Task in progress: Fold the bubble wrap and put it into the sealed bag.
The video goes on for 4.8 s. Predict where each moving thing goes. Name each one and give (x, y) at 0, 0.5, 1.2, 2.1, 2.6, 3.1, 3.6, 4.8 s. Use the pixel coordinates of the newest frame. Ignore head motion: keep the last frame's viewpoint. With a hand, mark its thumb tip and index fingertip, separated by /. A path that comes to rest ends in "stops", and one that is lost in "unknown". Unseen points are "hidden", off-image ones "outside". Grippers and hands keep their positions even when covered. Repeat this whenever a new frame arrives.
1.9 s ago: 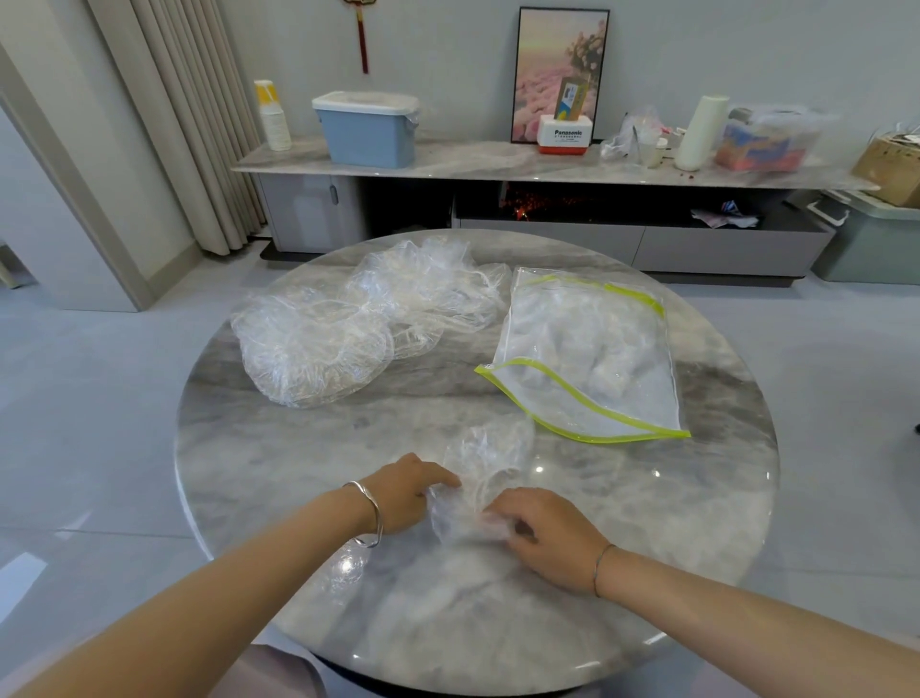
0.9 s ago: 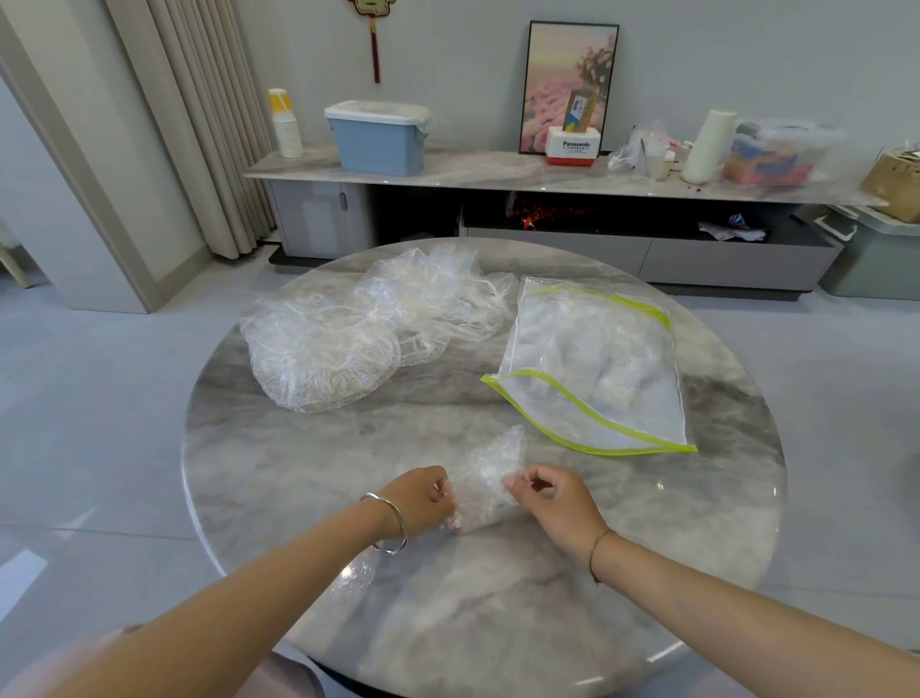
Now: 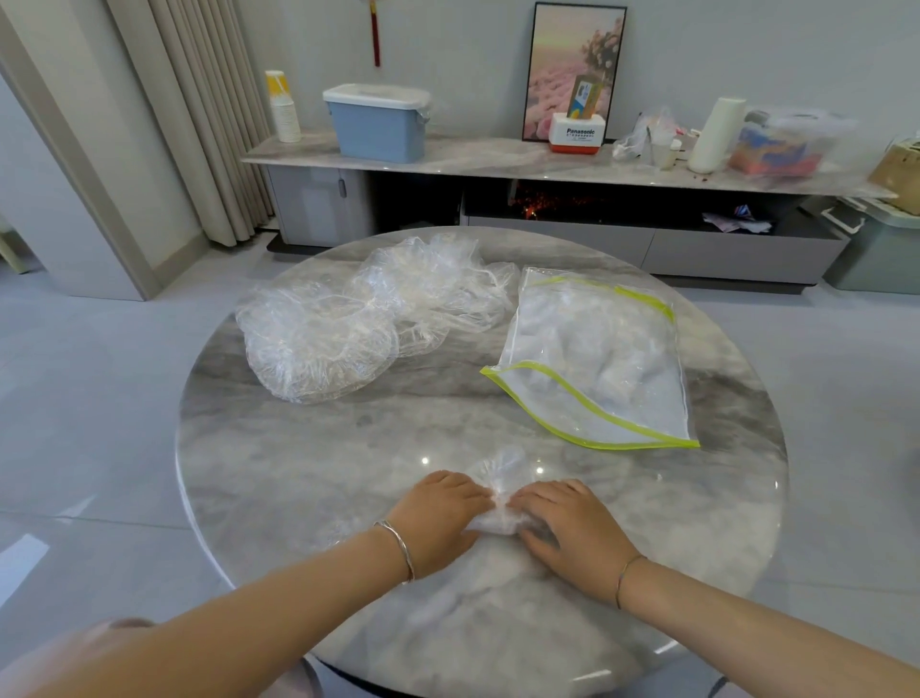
clear plastic wrap cover: (500, 496) (503, 511) (508, 488) (497, 502) (521, 470) (564, 410) (558, 352) hidden
left hand: (478, 530)/(487, 515) (481, 504)/(479, 464) (497, 519)/(501, 492) (485, 502)/(466, 490) (481, 463)/(493, 445) (533, 354)/(543, 330) (539, 303)/(550, 305) (403, 431)/(392, 398)
right hand: (518, 529)/(508, 516) (521, 504)/(539, 493) (548, 485)/(532, 472) (518, 499)/(531, 479) (527, 464)/(537, 469) (569, 419)/(571, 420) (546, 370)/(544, 349) (505, 489)/(495, 450)

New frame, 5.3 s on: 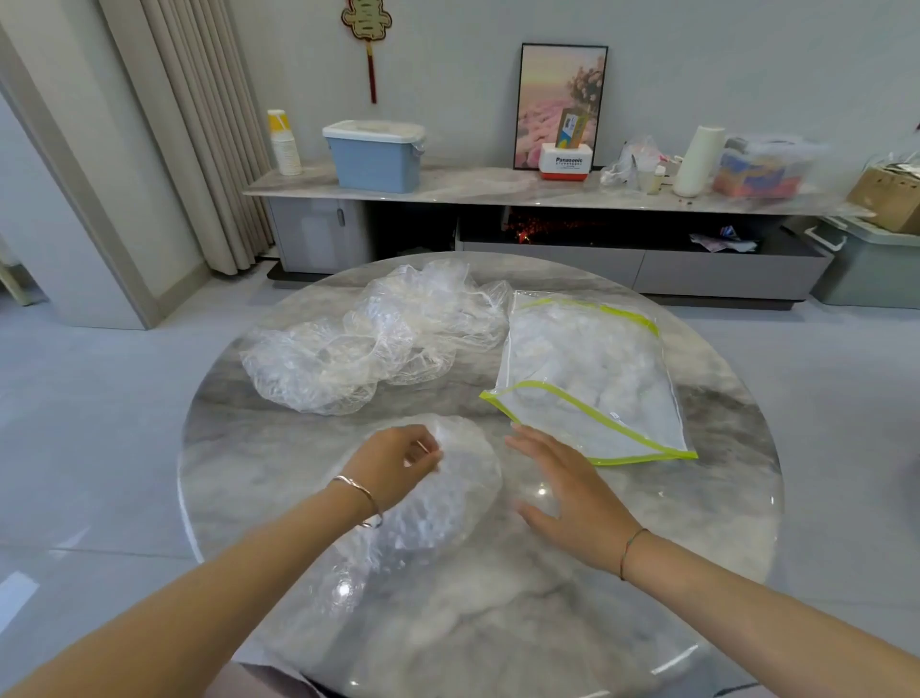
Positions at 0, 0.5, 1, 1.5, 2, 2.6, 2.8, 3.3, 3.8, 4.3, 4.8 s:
clear plastic wrap cover: (438, 482) (511, 512) (490, 520) (507, 520) (529, 500) (525, 516) (523, 522) (523, 524) (514, 531) (516, 500) (515, 512)
clear plastic wrap cover: (388, 501) (401, 502) (382, 464) stops
left hand: (442, 450)/(437, 457) (489, 486)/(484, 453) (426, 479)/(402, 440) (484, 621)/(498, 503) (475, 497)/(475, 511) (517, 523)/(522, 474) (509, 541)/(519, 482) (510, 531)/(510, 494) (455, 542)/(502, 491) (490, 524)/(474, 524) (501, 505)/(502, 472)
right hand: (512, 500)/(501, 435) (583, 527)/(576, 518) (549, 566)/(521, 547) (560, 566)/(524, 546) (589, 500)/(581, 518) (538, 528)/(530, 475) (552, 544)/(533, 483) (553, 529)/(529, 481) (537, 632)/(510, 546) (553, 500)/(542, 524) (539, 513)/(533, 482)

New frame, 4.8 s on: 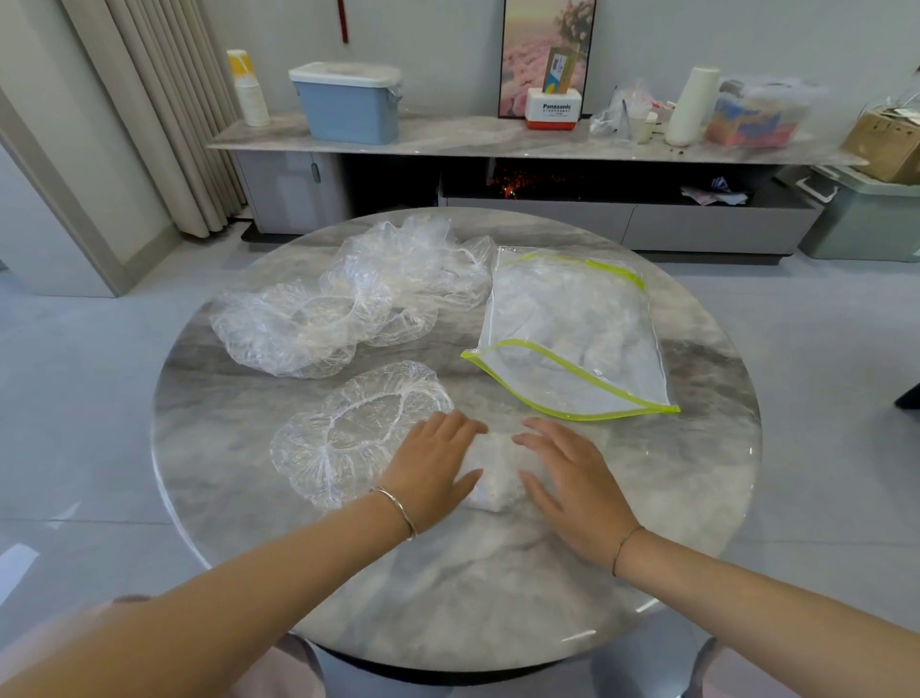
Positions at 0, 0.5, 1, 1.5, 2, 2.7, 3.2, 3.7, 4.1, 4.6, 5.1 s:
clear plastic wrap cover: (496, 469) (502, 479) (501, 473) (499, 466) (518, 467) (527, 457) (502, 442) (499, 474) (498, 459) (539, 387) (528, 326)
left hand: (482, 464)/(483, 431) (492, 526)/(497, 454) (483, 503)/(485, 482) (472, 457)/(460, 460) (505, 514)/(514, 456) (516, 506)/(509, 459) (473, 486)/(490, 436) (489, 465)/(481, 457) (495, 458)/(490, 436) (495, 362)/(487, 334) (494, 294)/(493, 309)
right hand: (520, 469)/(515, 440) (522, 514)/(507, 448) (512, 517)/(507, 483) (519, 463)/(530, 466) (524, 459)/(538, 448) (560, 440)/(553, 430) (518, 483)/(501, 456) (509, 465)/(517, 463) (507, 453)/(515, 448) (552, 408)/(554, 391) (507, 335)/(509, 319)

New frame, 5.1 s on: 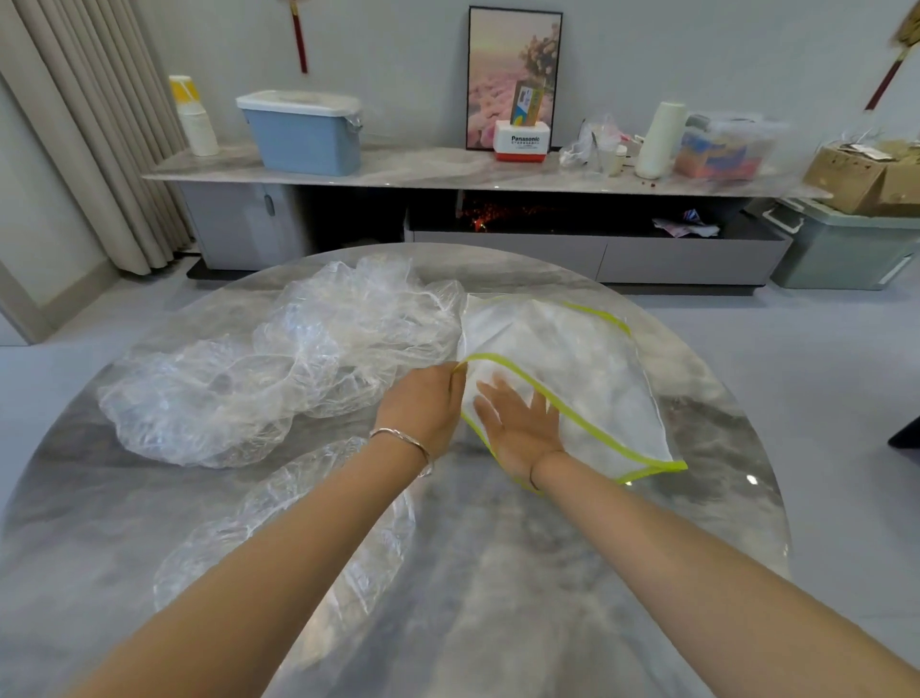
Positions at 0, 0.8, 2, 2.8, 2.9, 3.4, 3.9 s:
clear plastic wrap cover: (287, 547) (287, 543) (437, 613) (441, 615) (439, 619) (443, 621) (428, 622)
left hand: (459, 358)/(460, 372) (390, 515)/(352, 464) outside/(396, 582) (379, 559)/(359, 546) (405, 558)/(395, 520) (437, 626)/(443, 532) (426, 613)/(424, 536)
right hand: (478, 402)/(480, 379) (508, 517)/(494, 476) (464, 675)/(448, 660) (507, 544)/(521, 526) (483, 572)/(488, 524) (478, 667)/(458, 547) (452, 640)/(440, 560)

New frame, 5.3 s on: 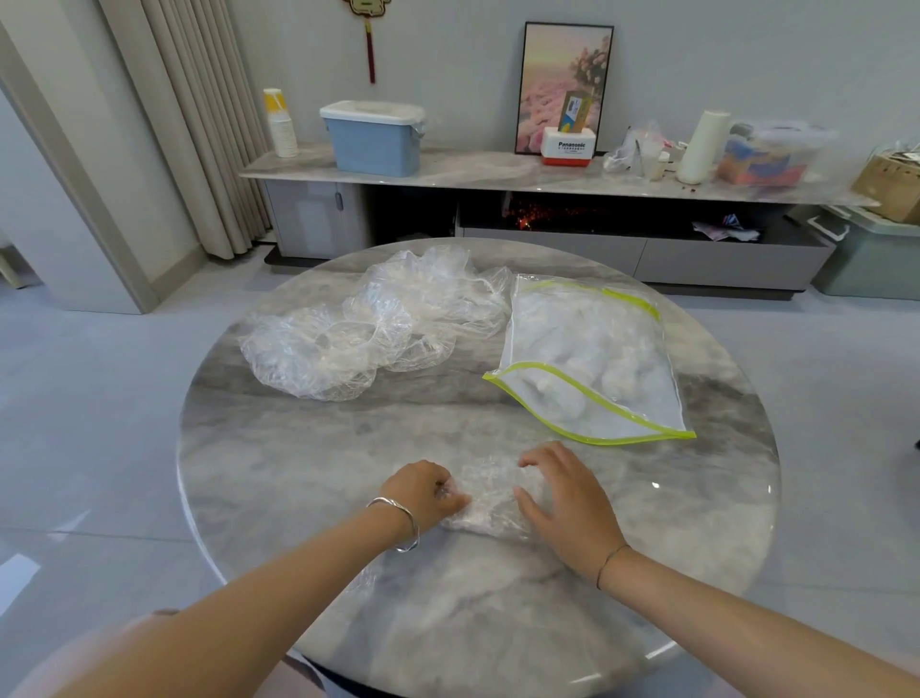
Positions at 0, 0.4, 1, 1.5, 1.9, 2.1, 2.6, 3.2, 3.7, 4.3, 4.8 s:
clear plastic wrap cover: (492, 499) (502, 511) (506, 503) (492, 495) (495, 502) (507, 502) (522, 499) (500, 497) (503, 508) (539, 433) (550, 376)
left hand: (467, 493)/(437, 498) (492, 514)/(498, 487) (483, 546)/(487, 511) (480, 479)/(469, 477) (470, 478)/(467, 459) (501, 525)/(509, 485) (501, 544)/(512, 494) (455, 508)/(491, 483) (496, 499)/(466, 519) (495, 405)/(477, 362) (526, 337)/(531, 330)
right hand: (517, 487)/(520, 471) (515, 522)/(499, 467) (510, 557)/(502, 515) (513, 492)/(517, 503) (517, 490)/(531, 487) (519, 490)/(531, 485) (555, 491)/(557, 474) (504, 543)/(503, 511) (508, 498)/(521, 495) (552, 449)/(564, 440) (529, 398)/(526, 383)

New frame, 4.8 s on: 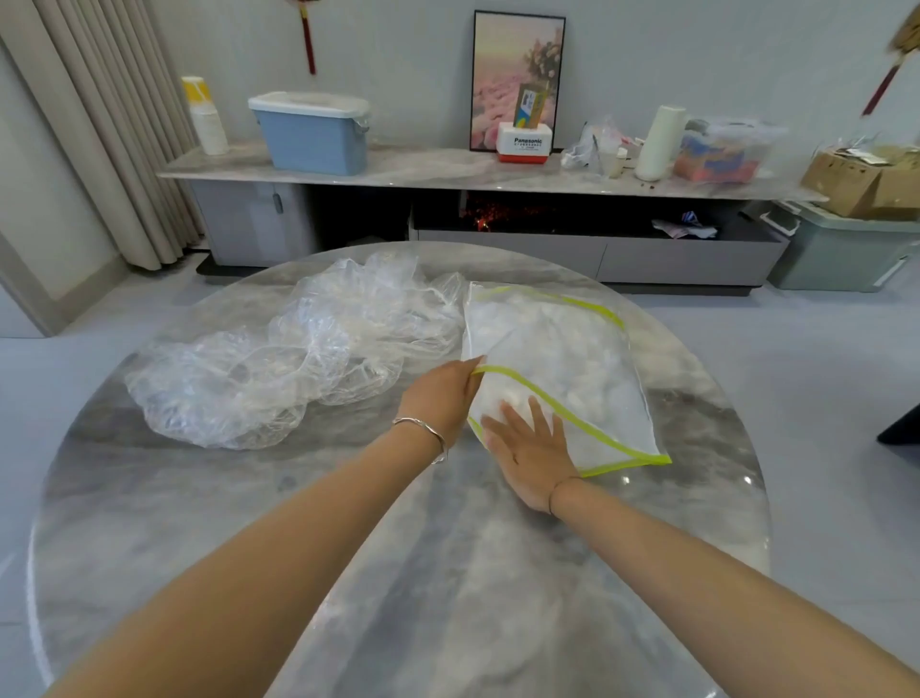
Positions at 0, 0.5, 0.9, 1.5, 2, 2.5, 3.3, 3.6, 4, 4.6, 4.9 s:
clear plastic wrap cover: hidden hidden hidden (311, 414) (452, 542) (461, 550) (456, 567) (445, 554) (436, 561) (424, 578) (428, 562)
clear zip bag with green trim: (558, 377) (541, 366) (537, 374) stops
pile of clear plastic covers: (218, 389) (218, 389) (218, 389) (225, 428) (224, 439) stops
left hand: (479, 363)/(486, 352) (471, 390)/(450, 343) (306, 446)/(271, 417) (316, 463)/(317, 455) (437, 599)/(436, 592) (460, 613)/(455, 605) (391, 553)/(388, 565) (379, 545)/(373, 491) (419, 572)/(424, 519) (395, 556)/(416, 516) (364, 599)/(412, 524)
right hand: (487, 431)/(484, 410) (463, 434)/(477, 389) (490, 507)/(472, 436) (440, 586)/(440, 497) (535, 601)/(502, 560) (517, 570)/(497, 530) (498, 523)/(517, 532) (497, 531)/(508, 509) (460, 582)/(446, 506) (436, 625)/(420, 559) (443, 652)/(418, 591)

